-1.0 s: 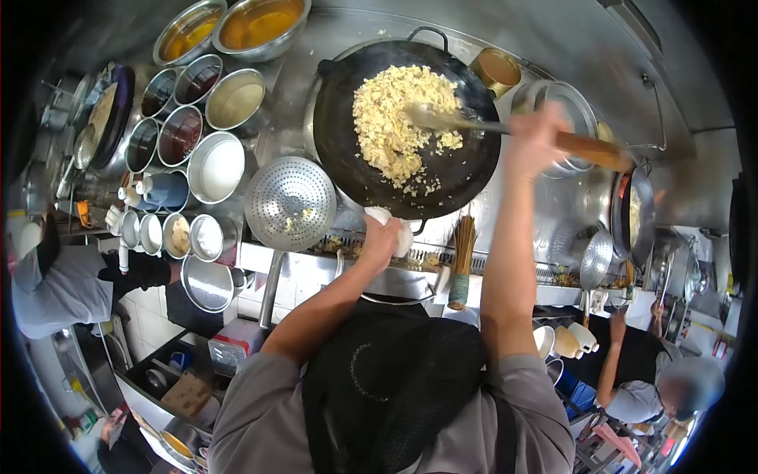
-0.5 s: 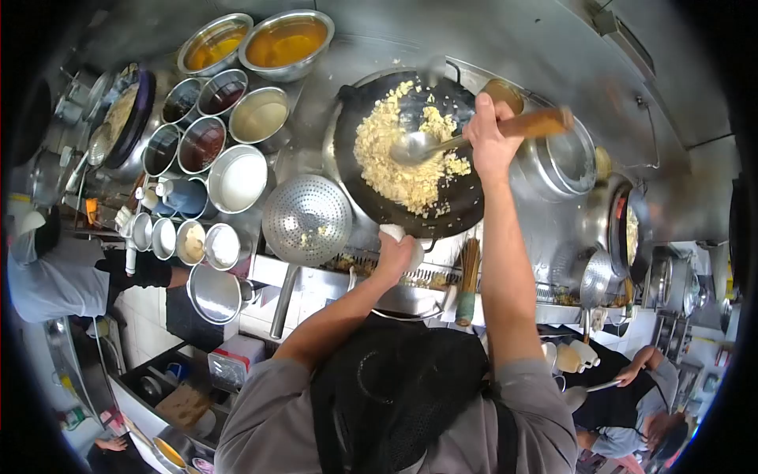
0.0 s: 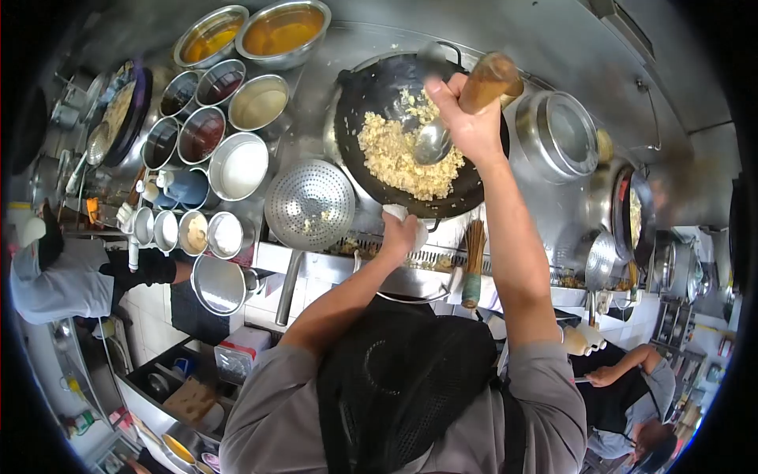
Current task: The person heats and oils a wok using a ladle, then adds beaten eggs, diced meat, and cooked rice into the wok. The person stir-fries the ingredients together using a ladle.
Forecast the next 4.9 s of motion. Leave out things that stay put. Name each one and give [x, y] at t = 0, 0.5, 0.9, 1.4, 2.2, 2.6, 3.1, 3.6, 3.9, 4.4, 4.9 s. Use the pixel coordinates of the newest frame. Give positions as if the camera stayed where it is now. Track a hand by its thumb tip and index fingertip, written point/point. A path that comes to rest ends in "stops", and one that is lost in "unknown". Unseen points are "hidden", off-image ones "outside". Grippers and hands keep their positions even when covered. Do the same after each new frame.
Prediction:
black wok: [419, 135] [420, 134] [425, 130] [424, 130] [435, 163] [437, 211] [440, 170] [428, 132] stops
metal ladle with wooden handle: [456, 116] [461, 165] [538, 170] [484, 113] [476, 156] [522, 253] [525, 149] [479, 182] [477, 178] [511, 134] [498, 98]
white cloth: [407, 224] [408, 226] [405, 226] [404, 225] [410, 241] [427, 266] [416, 240] [409, 225] [408, 227] [406, 226] [400, 222]
left hand: [412, 213]/[398, 203] [409, 217]/[398, 203] [408, 217]/[396, 201] [410, 218]/[401, 204] [416, 215]/[415, 203] [432, 247]/[435, 243] [419, 223]/[415, 210] [407, 212]/[402, 197] [409, 218]/[402, 203] [412, 214]/[405, 204] [400, 198]/[398, 198]
right hand: [430, 77]/[453, 105] [458, 144]/[467, 169] [550, 128]/[548, 149] [501, 75]/[497, 99] [457, 106]/[473, 137] [517, 218]/[514, 242] [541, 105]/[532, 132] [482, 143]/[485, 167] [491, 169]/[488, 186] [534, 88]/[533, 112] [501, 32]/[511, 64]

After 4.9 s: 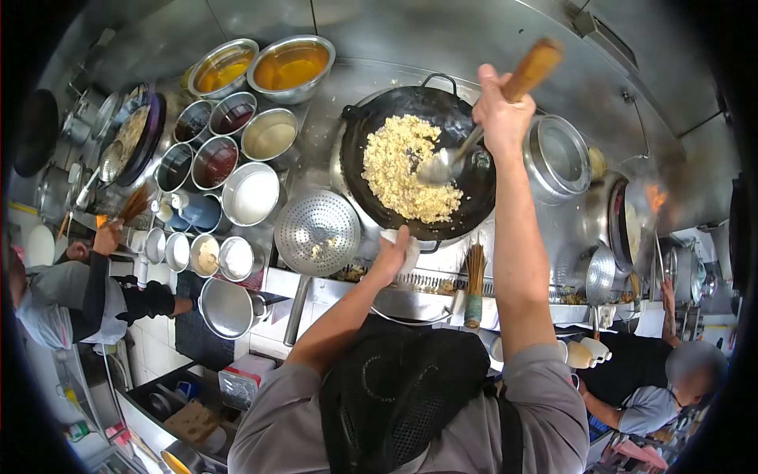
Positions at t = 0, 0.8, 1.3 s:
metal ladle with wooden handle: [483, 126] [460, 225] [491, 169]
white cloth: [403, 248] [340, 288] [358, 281]
left hand: [402, 225]/[400, 226] [345, 301]/[336, 284] [370, 283]/[349, 262]
right hand: [483, 66]/[493, 94] [442, 194]/[453, 213] [498, 135]/[502, 155]

